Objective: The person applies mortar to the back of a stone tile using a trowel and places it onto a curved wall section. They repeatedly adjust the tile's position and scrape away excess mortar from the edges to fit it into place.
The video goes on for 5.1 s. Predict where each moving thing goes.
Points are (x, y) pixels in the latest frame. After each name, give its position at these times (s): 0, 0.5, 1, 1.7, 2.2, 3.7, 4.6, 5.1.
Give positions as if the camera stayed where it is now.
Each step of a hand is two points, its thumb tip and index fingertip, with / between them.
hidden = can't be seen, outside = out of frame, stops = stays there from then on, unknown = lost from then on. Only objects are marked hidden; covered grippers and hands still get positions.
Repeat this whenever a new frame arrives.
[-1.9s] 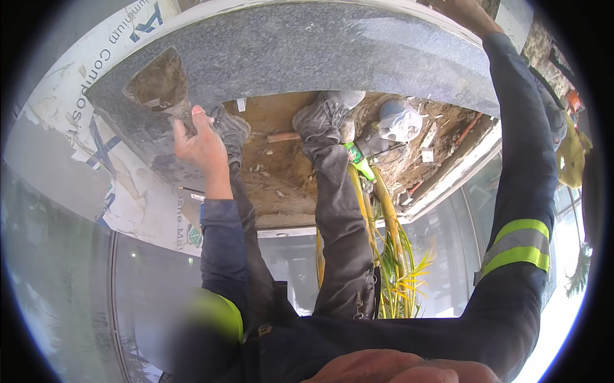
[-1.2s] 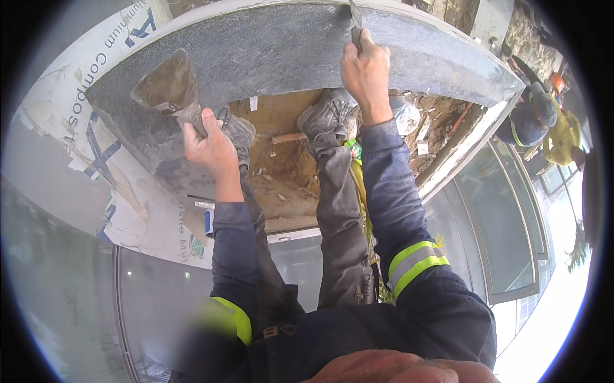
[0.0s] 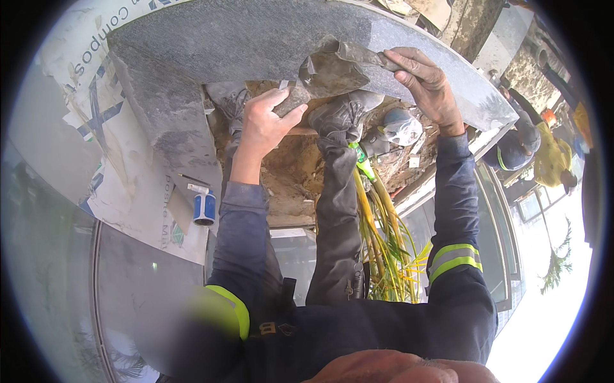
wide scraper loaded with mortar: (321, 79) (324, 77) (219, 54) (229, 48) (239, 47) (356, 79) (270, 46) (252, 48)
narrow putty knife: (372, 57) (399, 79) (277, 16) (371, 33) (421, 61) (407, 57) (409, 57) hidden
left hand: (304, 108)/(292, 95) (306, 108)/(299, 92) (238, 83)/(229, 81) (247, 81)/(235, 74) (254, 78)/(242, 77) (340, 102)/(333, 114) (279, 76)/(258, 77) (263, 77)/(245, 82)
right hand: (394, 76)/(384, 53) (420, 96)/(410, 76) (285, 28)/(293, 30) (375, 43)/(377, 44) (425, 71)/(419, 75) (401, 86)/(401, 78) (413, 70)/(415, 51) outside

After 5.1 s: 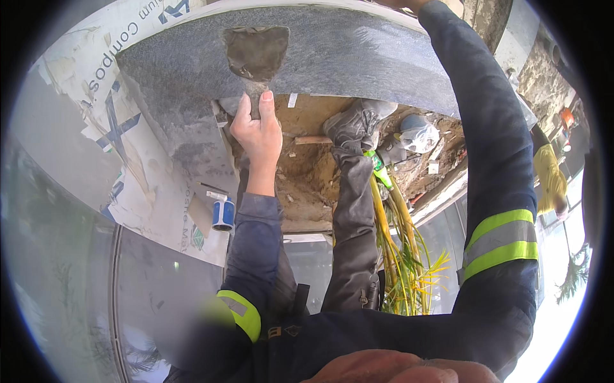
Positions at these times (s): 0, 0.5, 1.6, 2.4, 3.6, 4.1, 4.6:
wide scraper loaded with mortar: (256, 64) (256, 63) (265, 62) (235, 64) (322, 85) (295, 78) (227, 74)
narrow putty knife: hidden hidden hidden (406, 43) (353, 56) (375, 82) (355, 35)
left hand: (267, 94)/(253, 97) (266, 91)/(259, 97) (281, 89)/(268, 96) (251, 90)/(252, 100) (306, 118)/(300, 124) (289, 114)/(281, 121) (241, 101)/(241, 108)
right hand: outside (377, 1)/(370, 3) (472, 33)/(466, 30) (394, 61)/(407, 50) (372, 82)/(356, 58) (396, 93)/(387, 72) (342, 52)/(361, 41)

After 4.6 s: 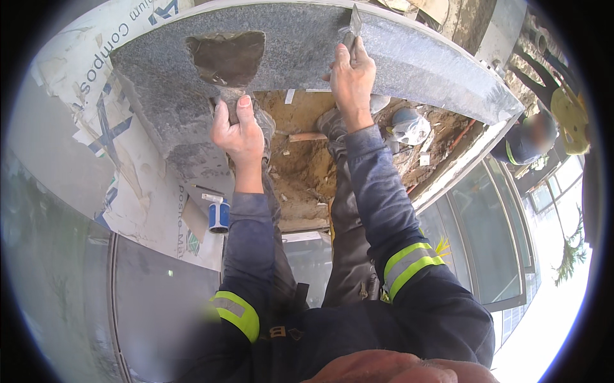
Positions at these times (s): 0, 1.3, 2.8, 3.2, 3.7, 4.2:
wide scraper loaded with mortar: (228, 69) (210, 69) (214, 69) (204, 75) (200, 81) (200, 82)
narrow putty knife: (352, 32) (304, 26) hidden hidden hidden hidden
left hand: (244, 96)/(243, 103) (228, 97)/(232, 105) (230, 96)/(236, 102) (224, 101)/(229, 109) (215, 106)/(223, 110) (215, 109)/(224, 114)
right hand: (340, 48)/(358, 38) (292, 59)/(311, 34) (397, 11)/(404, 10) (345, 2)/outside outside outside

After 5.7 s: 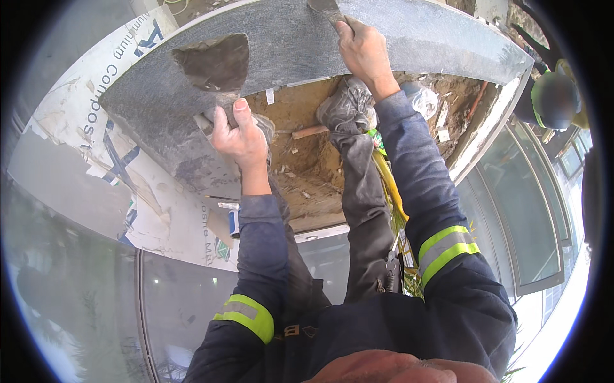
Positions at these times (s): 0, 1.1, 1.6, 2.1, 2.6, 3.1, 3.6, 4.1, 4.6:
wide scraper loaded with mortar: (217, 74) (287, 79) (483, 234) hidden hidden hidden hidden hidden (542, 325)
narrow putty knife: (332, 13) (447, 66) (476, 181) (496, 238) (532, 287) (497, 238) (557, 214) (584, 194) hidden
left hand: (238, 99)/(243, 107) (299, 104)/(285, 106) (472, 282)/(435, 249) unknown
right hand: (338, 22)/(339, 18) (452, 80)/(450, 74) (470, 202)/(470, 188) (485, 249)/(483, 243) (526, 291)/(521, 281) (493, 241)/(491, 240) (553, 219)/(551, 217) (578, 204)/(578, 197) unknown

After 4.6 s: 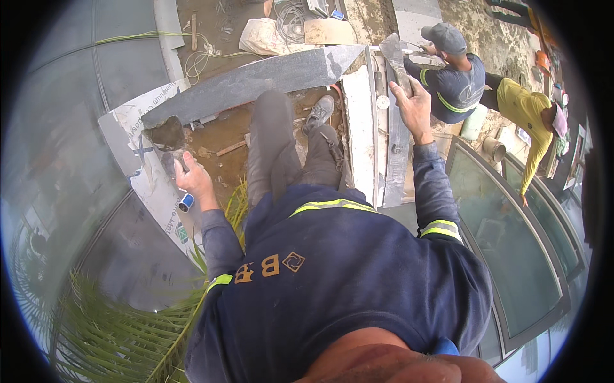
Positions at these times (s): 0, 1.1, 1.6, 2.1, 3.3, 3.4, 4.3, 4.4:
wide scraper loaded with mortar: (168, 139) (258, 60) (290, 55) (294, 60) (303, 53) (303, 53) (299, 51) (297, 51)
narrow putty knife: (395, 60) (348, 77) (338, 44) (335, 45) (342, 43) (341, 43) (337, 40) (336, 40)
left hand: (185, 151)/(179, 155) (259, 73)/(251, 70) (284, 59)/(279, 54) (284, 63)/(283, 55) (292, 60)/(289, 52) (292, 60)/(289, 52) (288, 58)/(285, 51) (287, 58)/(284, 51)
right hand: (391, 85)/(397, 78) (342, 89)/(353, 84) (333, 53)/(339, 49) stops

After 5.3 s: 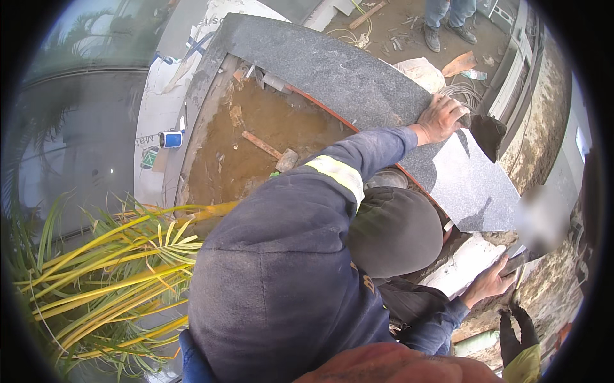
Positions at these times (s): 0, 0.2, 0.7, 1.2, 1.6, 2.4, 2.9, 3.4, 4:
wide scraper loaded with mortar: (484, 133) (484, 132) (484, 133) (458, 121) (460, 111) (502, 128) stops
narrow putty knife: (514, 255) (517, 246) (529, 191) (522, 188) (541, 182) (535, 183) (532, 180) (534, 192) (532, 191)
left hand: (460, 128)/(467, 113) (461, 130)/(465, 114) (460, 125)/(467, 110) (443, 119)/(452, 105) (447, 113)/(453, 98) (493, 132)/(491, 111) stops
right hand: (509, 256)/(513, 260) (507, 244)/(515, 249) (518, 193)/(523, 192) (512, 190)/(520, 190) (526, 183)/(531, 185) (524, 181)/(527, 182) (523, 176)/(528, 179) (524, 186)/(529, 188) (522, 183)/(527, 184)

